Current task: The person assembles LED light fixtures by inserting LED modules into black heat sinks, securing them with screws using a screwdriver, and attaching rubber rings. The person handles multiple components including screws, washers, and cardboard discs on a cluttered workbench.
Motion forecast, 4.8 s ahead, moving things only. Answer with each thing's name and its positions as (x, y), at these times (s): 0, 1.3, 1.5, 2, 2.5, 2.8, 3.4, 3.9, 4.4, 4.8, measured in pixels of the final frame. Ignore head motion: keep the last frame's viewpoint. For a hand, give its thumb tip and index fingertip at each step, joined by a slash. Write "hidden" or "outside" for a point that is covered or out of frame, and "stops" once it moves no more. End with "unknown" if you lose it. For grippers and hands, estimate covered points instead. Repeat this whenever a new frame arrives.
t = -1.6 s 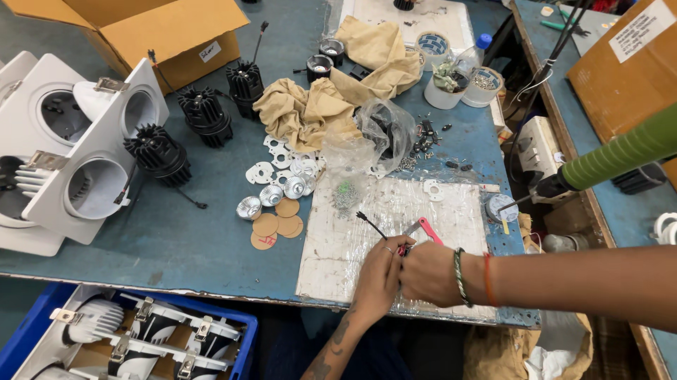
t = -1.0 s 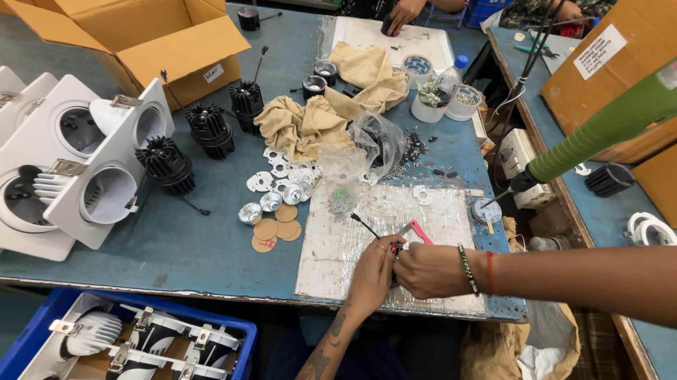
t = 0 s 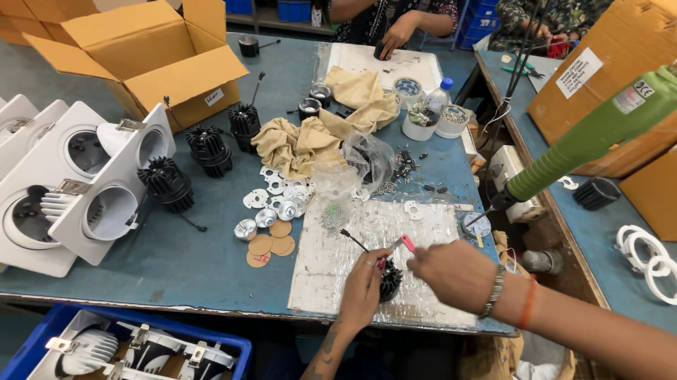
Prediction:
black heat-sink LED light with front ring: (388, 281) (335, 253) (338, 250) (358, 257) (359, 253) (363, 253) (340, 250) (179, 244) (165, 235) (161, 239)
left hand: (379, 263)/(388, 251) (301, 249)/(330, 231) (304, 245)/(331, 229) (339, 252)/(349, 238) (362, 249)/(354, 232) (367, 251)/(356, 231) (344, 267)/(329, 240) (136, 256)/(168, 235) (135, 216)/(172, 241) (155, 214)/(130, 237)
right hand: (431, 274)/(423, 271) (342, 285)/(336, 257) (346, 276)/(341, 251) (356, 284)/(374, 229) (364, 278)/(379, 227) (364, 280)/(380, 226) (351, 283)/(377, 235) (352, 268)/(359, 234) (349, 265)/(352, 240) (354, 264)/(352, 241)

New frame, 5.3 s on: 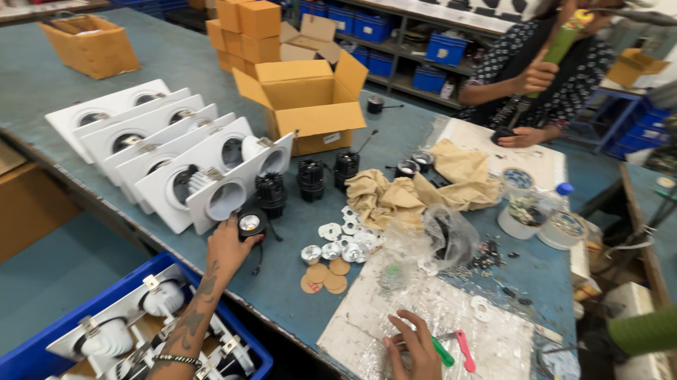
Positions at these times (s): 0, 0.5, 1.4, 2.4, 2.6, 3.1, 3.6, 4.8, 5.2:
green screwdriver: (442, 351) (442, 351) (442, 351) (431, 342) (429, 341) (442, 337) (445, 339) (447, 342) (439, 331)
black heat sink with exposed LED: hidden hidden hidden (438, 278) (422, 303) (400, 365) (404, 357) stops
silver reflector cup: hidden hidden hidden hidden hidden hidden hidden (316, 240) (395, 351)
left hand: (262, 237)/(233, 211) (288, 221)/(281, 207) (455, 190)/(450, 186) (412, 299)/(410, 294) (396, 326)/(390, 321) outside (344, 289)/(339, 267) (325, 250)/(322, 224) (408, 373)/(410, 333)
right hand: (389, 340)/(391, 320) (392, 335)/(391, 321) (400, 330)/(401, 321) (410, 338)/(410, 326) (410, 353)/(412, 340) (437, 349)/(437, 335) (438, 347)/(441, 328) (441, 351)/(446, 336) (441, 367)/(450, 346)

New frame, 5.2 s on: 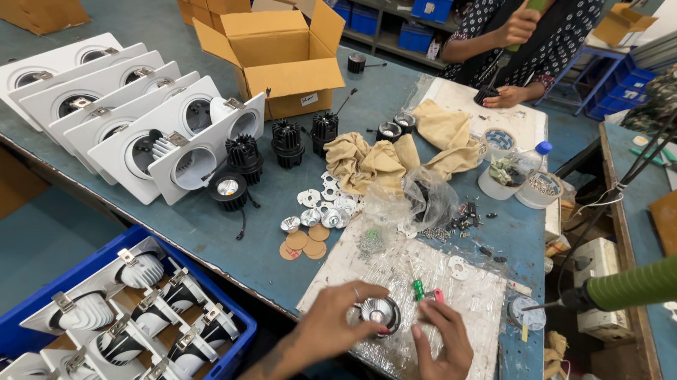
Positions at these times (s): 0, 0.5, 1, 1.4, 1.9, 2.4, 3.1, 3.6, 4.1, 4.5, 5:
silver reflector cup: (370, 311) (407, 348) (413, 344) (389, 324) (377, 321) stops
left hand: (382, 331)/(385, 294) (395, 366)/(399, 331) (384, 361)/(388, 319) (378, 348)/(374, 293) stops
right hand: (415, 324)/(424, 305) (415, 348)/(417, 334) (407, 365)/(417, 320) (394, 348)/(391, 307) (388, 340)/(369, 312) (391, 340)/(362, 318) (390, 338)/(366, 323) (391, 334)/(365, 317) (390, 334)/(370, 314) (396, 331)/(369, 319) (391, 334)/(365, 317)

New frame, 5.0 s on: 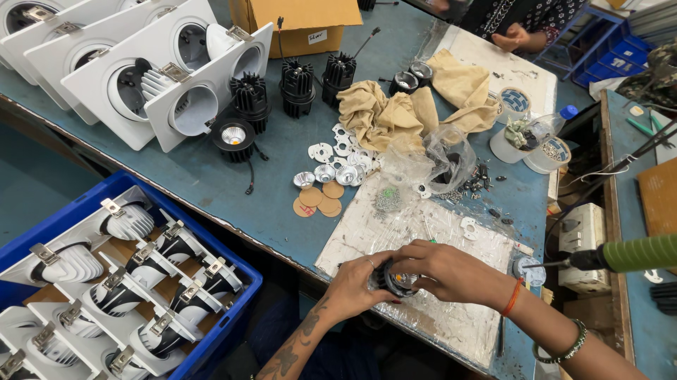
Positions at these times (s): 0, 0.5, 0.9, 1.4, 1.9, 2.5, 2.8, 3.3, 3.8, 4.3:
green screwdriver: (432, 240) (432, 240) (432, 240) (432, 240) (432, 240) (432, 240) (432, 240) (445, 261) (493, 263) (487, 262)
black heat sink with exposed LED: (398, 277) (397, 277) (397, 277) (396, 276) (399, 278) (399, 279) (398, 279) (356, 248) (349, 249) (349, 249)
silver reflector cup: (403, 279) (403, 277) (402, 277) (401, 277) (402, 277) (401, 278) (400, 279) (359, 246) (352, 245) (352, 245)
left hand: (399, 303)/(394, 253) (398, 304)/(394, 254) (399, 303)/(394, 253) (398, 302)/(395, 252) (401, 301)/(394, 252) (399, 300)/(393, 269) (398, 303)/(394, 277) (363, 273)/(354, 248) (371, 233)/(372, 214) (439, 170)/(441, 167)
right hand: (417, 290)/(392, 273) (418, 291)/(391, 273) (418, 291)/(393, 273) (414, 286)/(393, 269) (416, 288)/(397, 270) (421, 301)/(417, 281) (429, 310)/(417, 286) (432, 277)/(449, 257) (489, 276)/(496, 264) (488, 274)/(491, 272)

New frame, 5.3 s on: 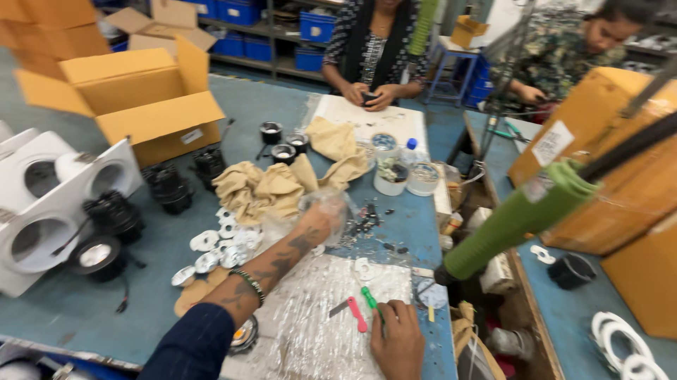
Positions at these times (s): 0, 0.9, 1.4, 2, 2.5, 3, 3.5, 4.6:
black ring: hidden (305, 287) (332, 347) (332, 352) (334, 353) (332, 352) (333, 350) (329, 345)
left hand: (330, 223)/(334, 217) (278, 271)/(293, 281) (317, 337)/(321, 332) outside/(318, 328) outside/(321, 324) outside/(318, 324) outside/(319, 330) (182, 281)/(157, 248)

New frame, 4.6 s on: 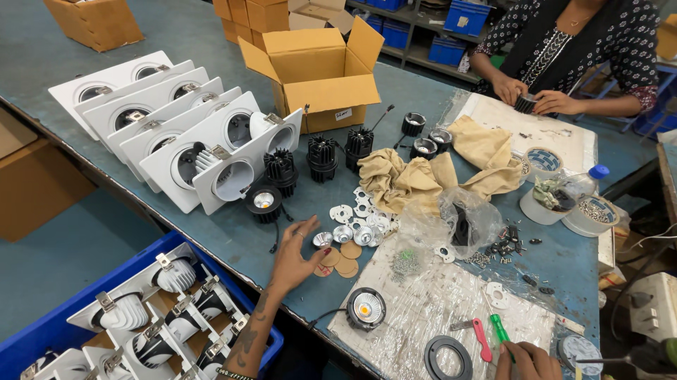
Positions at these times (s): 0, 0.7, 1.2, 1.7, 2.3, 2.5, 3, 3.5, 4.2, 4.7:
brown cardboard disc: (330, 256) (330, 256) (331, 261) (325, 271) (398, 364) (433, 367) (432, 346) (433, 338) (436, 332) (440, 336)
pink folding knife: (480, 337) (480, 337) (480, 337) (479, 331) (470, 329) (474, 337) (468, 335) (475, 323) (476, 350) (484, 359)
left hand: (325, 252)/(313, 217) (325, 258)/(320, 226) (335, 275)/(331, 257) (332, 261)/(332, 251) (385, 359)/(394, 358) (422, 361)/(431, 361) (426, 337)/(435, 339) (426, 338)/(435, 330) (442, 332)/(441, 322) (444, 334)/(444, 321)
right hand: (503, 348)/(510, 343) (508, 354)/(510, 348) (513, 357)/(517, 350) (490, 346)/(492, 331) (479, 338)/(471, 319) (474, 339)/(475, 332) (483, 355)/(472, 337) (483, 330)/(474, 320) (471, 335)/(466, 327) (470, 334)/(464, 328)

